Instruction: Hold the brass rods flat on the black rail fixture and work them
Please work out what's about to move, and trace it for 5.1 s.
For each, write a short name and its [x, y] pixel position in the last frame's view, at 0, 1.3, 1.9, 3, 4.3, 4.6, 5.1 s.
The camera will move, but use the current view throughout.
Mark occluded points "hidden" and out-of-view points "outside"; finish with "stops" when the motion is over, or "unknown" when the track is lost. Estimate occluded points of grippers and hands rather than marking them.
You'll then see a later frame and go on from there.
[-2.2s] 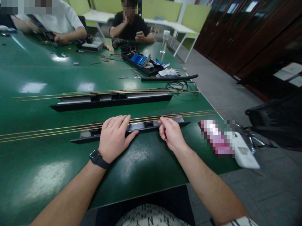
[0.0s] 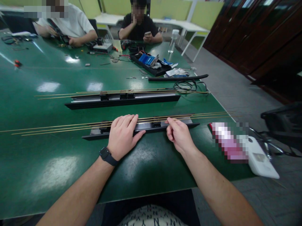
thin brass rod: [127, 123] [130, 123] [132, 122] [133, 123] [135, 123] stops

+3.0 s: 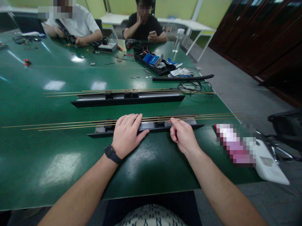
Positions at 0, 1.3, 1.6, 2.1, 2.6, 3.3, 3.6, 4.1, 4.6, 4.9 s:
thin brass rod: [137, 122] [138, 122] [140, 122] [140, 122] [141, 122] [142, 121] stops

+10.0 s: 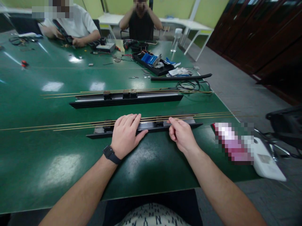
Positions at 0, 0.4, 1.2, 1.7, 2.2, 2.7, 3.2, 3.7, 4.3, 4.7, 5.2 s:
thin brass rod: [148, 121] [149, 121] [150, 120] [151, 120] [152, 120] [152, 120] [153, 120] stops

